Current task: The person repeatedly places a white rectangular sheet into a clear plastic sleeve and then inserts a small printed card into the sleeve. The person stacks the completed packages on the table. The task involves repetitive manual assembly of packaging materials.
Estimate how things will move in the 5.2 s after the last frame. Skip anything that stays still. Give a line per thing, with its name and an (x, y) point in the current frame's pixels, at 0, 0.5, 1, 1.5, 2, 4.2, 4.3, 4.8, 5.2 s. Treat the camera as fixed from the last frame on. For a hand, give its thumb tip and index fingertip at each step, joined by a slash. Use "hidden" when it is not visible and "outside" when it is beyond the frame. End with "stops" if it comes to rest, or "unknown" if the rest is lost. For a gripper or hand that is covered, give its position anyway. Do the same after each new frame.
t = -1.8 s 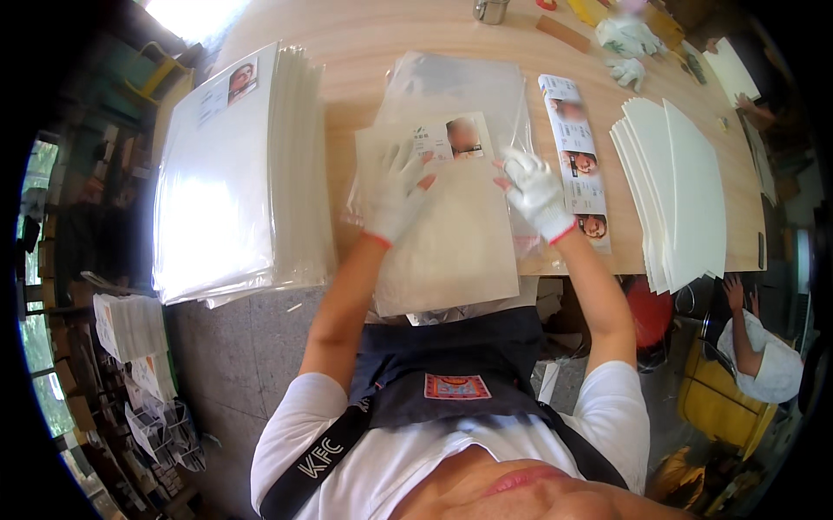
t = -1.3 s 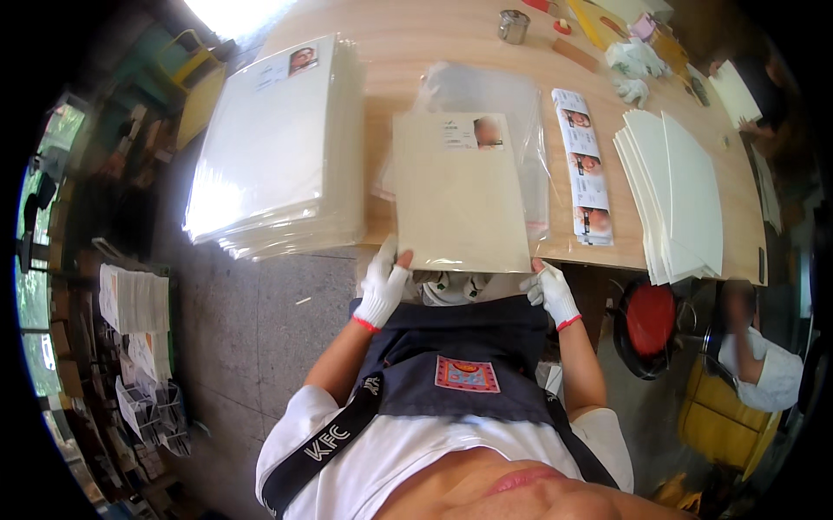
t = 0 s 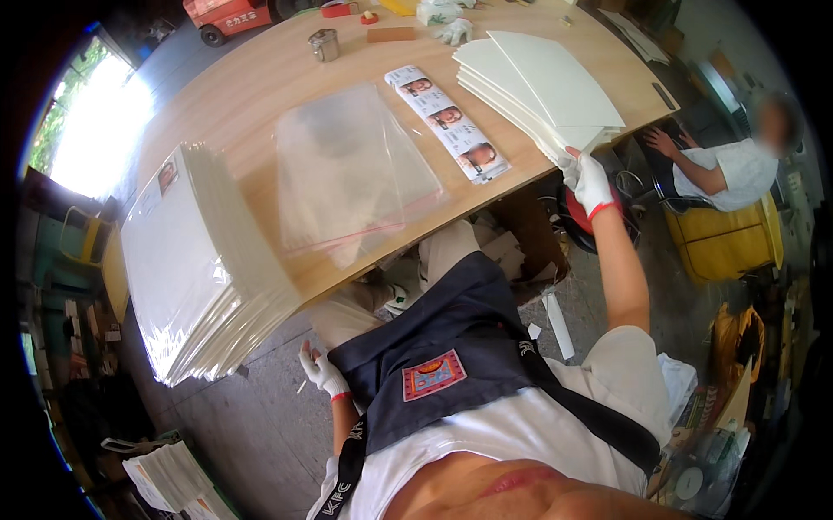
white rectangular sheet: (557, 84) (551, 80) (551, 64) (465, 255) (464, 212) (360, 185) (360, 189) (359, 189) (359, 199)
clear plastic sleeve: (349, 166) (349, 166) (338, 166) (331, 171) (338, 168) (362, 190) (362, 193) (361, 193) (361, 202)
left hand: (316, 357)/(308, 343) (345, 295)/(348, 278) (395, 230)/(390, 210) (349, 208)/(355, 197) (336, 209)/(343, 190) (363, 303)/(367, 300) (360, 303)/(365, 302) (354, 301)/(363, 301) (353, 308)/(350, 297)
right hand: (572, 150)/(563, 148) (600, 109)/(601, 117) (600, 105)/(597, 100) (568, 221)/(546, 223) (554, 237)/(538, 230) (547, 178)/(545, 185) (502, 211)/(499, 212) (411, 279)/(409, 277) (536, 253)/(537, 247)

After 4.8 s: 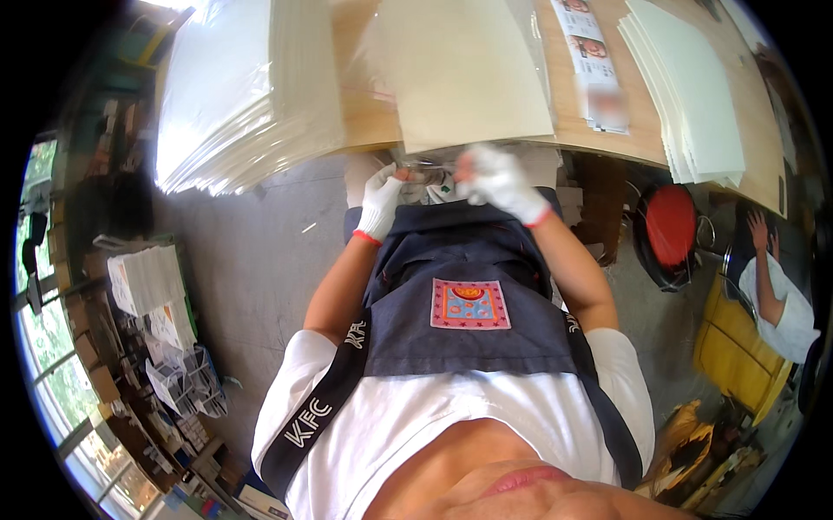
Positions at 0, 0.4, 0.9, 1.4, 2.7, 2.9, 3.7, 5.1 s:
white rectangular sheet: (466, 62) (461, 72) (457, 90) (454, 95) (454, 95) (454, 95) (454, 95) (460, 106)
clear plastic sleeve: (466, 68) (460, 76) (457, 90) (454, 95) (454, 95) (454, 95) (454, 95) (460, 106)
strip of portrait labels: (591, 55) (591, 55) (591, 55) (591, 55) (576, 54) (573, 52) (570, 41) (581, 49)
printed portrait label: hidden hidden hidden hidden (579, 102) (577, 98) (575, 81) (470, 34)
left hand: (402, 170)/(411, 174) (397, 176)/(400, 163) (399, 166)/(393, 173) (372, 170)/(375, 167) (561, 118)/(566, 121) (560, 116)/(564, 119) (562, 104)/(564, 109) (483, 80)/(488, 73)
right hand: (474, 178)/(473, 174) (599, 229)/(603, 225) (538, 148)/(547, 152) (557, 145)/(559, 150) (576, 122)/(579, 119) (576, 114)/(579, 115) (580, 101)/(577, 105) (511, 47)/(511, 40)

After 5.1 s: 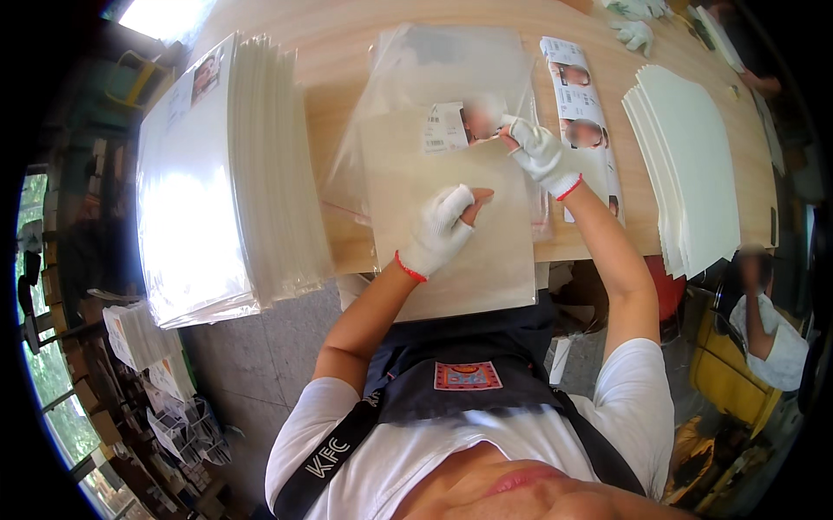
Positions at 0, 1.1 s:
left hand: (478, 202)/(484, 193) (399, 287)/(382, 267)
right hand: (507, 140)/(507, 132) (542, 273)/(557, 271)

